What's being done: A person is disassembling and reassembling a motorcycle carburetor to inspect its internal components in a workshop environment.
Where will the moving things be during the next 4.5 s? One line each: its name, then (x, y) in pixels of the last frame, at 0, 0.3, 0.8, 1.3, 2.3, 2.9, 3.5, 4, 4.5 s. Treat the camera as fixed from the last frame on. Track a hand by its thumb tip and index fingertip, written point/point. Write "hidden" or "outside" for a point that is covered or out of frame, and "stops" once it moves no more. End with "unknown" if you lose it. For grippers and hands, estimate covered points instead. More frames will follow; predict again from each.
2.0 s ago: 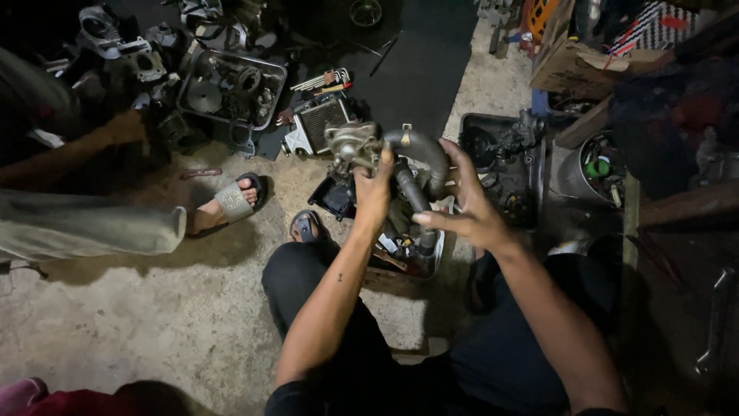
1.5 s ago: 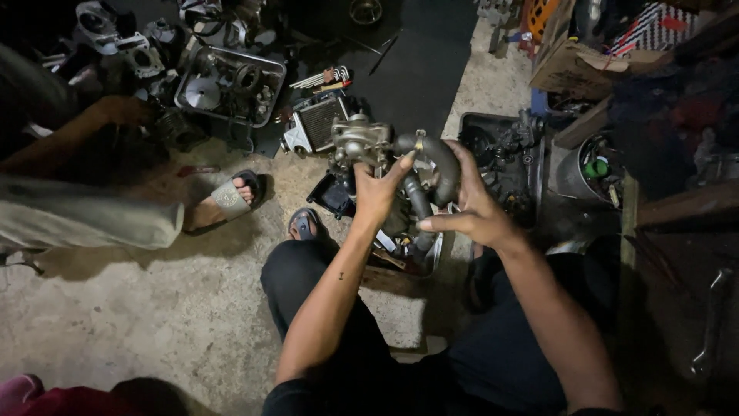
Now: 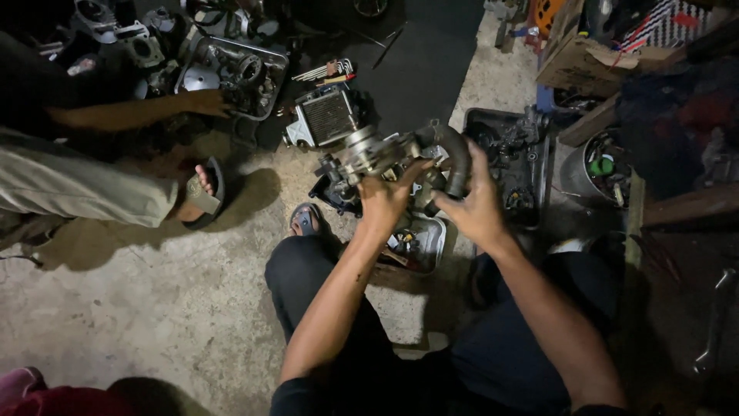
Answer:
water pump with rubber hoses: (404, 159) (409, 162) (399, 157) (415, 181) (435, 188) (436, 183) (439, 189) (440, 199) (447, 203)
left hand: (440, 167)/(418, 159) (439, 153)/(404, 162) (424, 144)/(401, 143) (423, 165)/(427, 180) (448, 210)/(429, 193) (445, 205)/(430, 178) (438, 212)/(425, 189) (440, 229)/(433, 202) (447, 232)/(437, 212)
right hand: (434, 193)/(464, 138) (441, 196)/(463, 143) (468, 172)/(460, 147) (449, 183)/(449, 158) (461, 152)/(464, 163) (447, 167)/(459, 176) (467, 150)/(484, 136) (445, 171)/(460, 142) (454, 179)/(451, 148)

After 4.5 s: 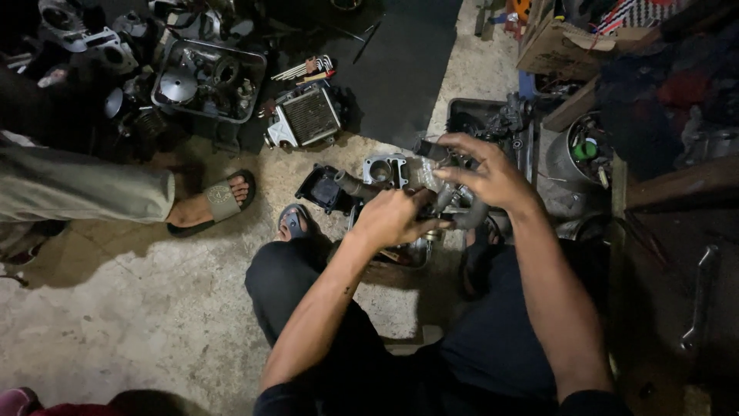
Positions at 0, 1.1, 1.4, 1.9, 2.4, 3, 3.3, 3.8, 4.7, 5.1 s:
water pump with rubber hoses: (434, 196) (427, 192) (428, 190) (431, 193) (432, 167) (430, 162) (424, 166) (415, 172) (414, 176) (388, 162)
left hand: (436, 226)/(425, 207) (417, 221)/(415, 192) (424, 216)/(413, 192) (426, 226)/(414, 196) (393, 136)/(348, 142) (409, 151)/(367, 154) (413, 152)/(365, 159) (407, 159)/(347, 153) (408, 168)/(348, 141) (374, 146)/(320, 146)
right hand: (439, 172)/(435, 141) (430, 159)/(437, 129) (436, 153)/(443, 124) (435, 154)/(434, 149) (490, 126)/(482, 123) (506, 119)/(487, 126) (491, 123)/(478, 125) (464, 142)/(458, 152) (464, 133)/(462, 145) (445, 151)/(446, 174)

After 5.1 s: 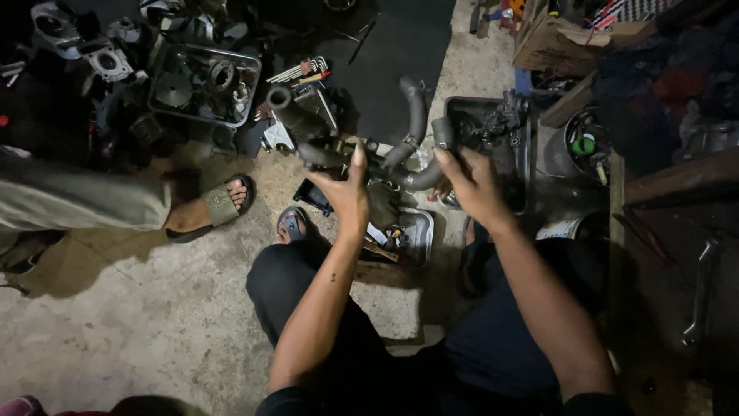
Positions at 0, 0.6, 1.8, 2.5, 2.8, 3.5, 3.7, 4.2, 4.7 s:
water pump with rubber hoses: (379, 164) (372, 163) (394, 182) (391, 183) (390, 186) (389, 186) (392, 186) (389, 187) (373, 165)
left hand: (364, 149)/(311, 151) (349, 144)/(316, 150) (397, 141)/(349, 148) (390, 150)/(350, 162) (386, 153)/(358, 166) (380, 153)/(353, 164) (388, 154)/(355, 164) (387, 152)/(354, 164) (357, 130)/(327, 145)
right hand: (435, 151)/(437, 174) (443, 137)/(436, 163) (430, 194)/(427, 173) (425, 183)/(427, 197) (421, 194)/(425, 185) (418, 206)/(410, 178) (415, 214)/(407, 184) (421, 210)/(410, 187) (468, 137)/(462, 122)

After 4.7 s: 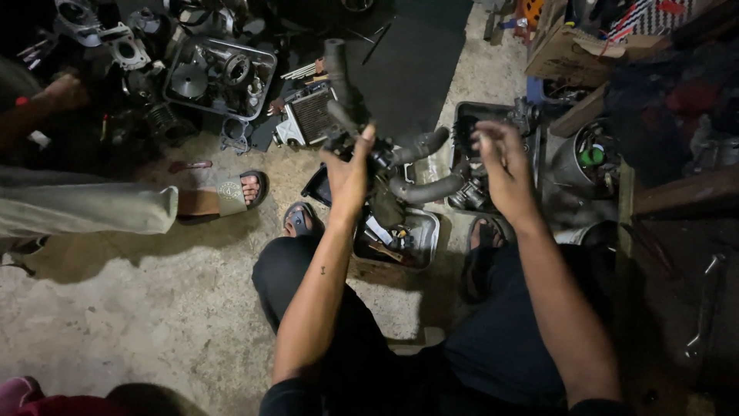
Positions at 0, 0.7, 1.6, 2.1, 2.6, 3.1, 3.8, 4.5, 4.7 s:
water pump with rubber hoses: (387, 162) (387, 155) (440, 155) (449, 161) (467, 177) (501, 149) (506, 155) (502, 162) (499, 161)
left hand: (374, 126)/(342, 140) (363, 130)/(322, 141) (422, 154)/(387, 145) (399, 142)/(375, 138) (447, 185)/(421, 162) (423, 226)/(424, 187) (430, 213)/(418, 182) stops
right hand: (483, 138)/(478, 123) (466, 141)/(441, 140) (465, 169)/(468, 171) (469, 173)/(476, 169) (468, 192)/(458, 187) (493, 179)/(489, 184) (503, 179)/(511, 174) (496, 194)/(499, 187) (499, 194)/(498, 187)

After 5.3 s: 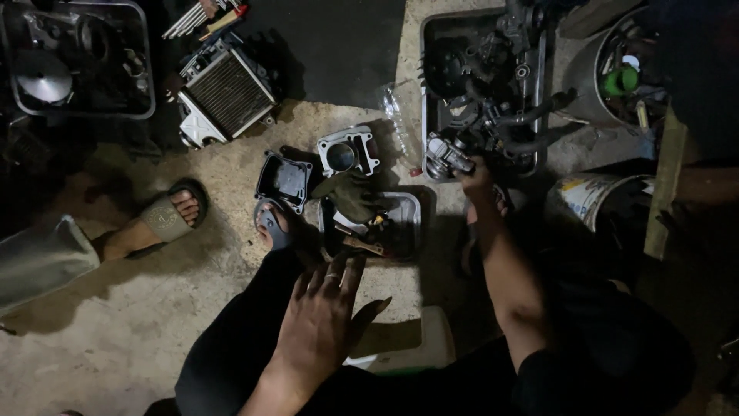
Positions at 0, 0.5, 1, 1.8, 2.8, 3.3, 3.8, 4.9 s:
silver carburetor: (449, 156) (452, 133) (394, 156) (314, 337) (333, 332) (337, 329) (339, 379) outside
left hand: (384, 302)/(356, 253) (377, 299)/(355, 253) (362, 286)/(337, 238) (249, 304)/(281, 231) (278, 276)/(317, 249) (318, 300)/(303, 240) (369, 340)/(324, 284) (361, 339)/(320, 297)
right hand: (457, 173)/(465, 161) (462, 138)/(469, 134) (446, 130)/(436, 139) (415, 203)/(401, 215) (401, 201)/(397, 237) (414, 190)/(408, 216) (412, 202)/(395, 204) (362, 235)/(351, 215)

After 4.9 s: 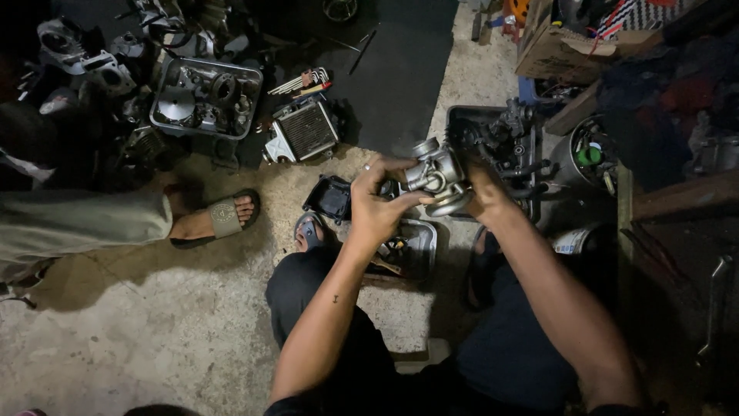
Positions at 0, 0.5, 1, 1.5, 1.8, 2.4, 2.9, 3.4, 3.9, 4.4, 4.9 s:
silver carburetor: (435, 177) (438, 174) (450, 163) (451, 167) (447, 170) (439, 170) (432, 165) (432, 162) (430, 178) (406, 173) (355, 157)
left hand: (436, 197)/(415, 166) (435, 189)/(414, 157) (424, 177)/(422, 144) (422, 175)/(413, 154) (414, 170)/(409, 157) (413, 169)/(404, 148) (435, 184)/(405, 145) (444, 184)/(400, 143) (444, 207)/(403, 157) (408, 175)/(380, 154) (316, 146)/(325, 139)
right hand: (441, 141)/(429, 142) (445, 151)/(431, 152) (492, 125)/(473, 114) (488, 138)/(486, 121) (482, 141)/(480, 123) (471, 158)/(471, 137) (459, 145)/(453, 135) (477, 139)/(471, 119) (474, 165)/(463, 135) (460, 162)/(447, 136) (397, 217)/(404, 218)

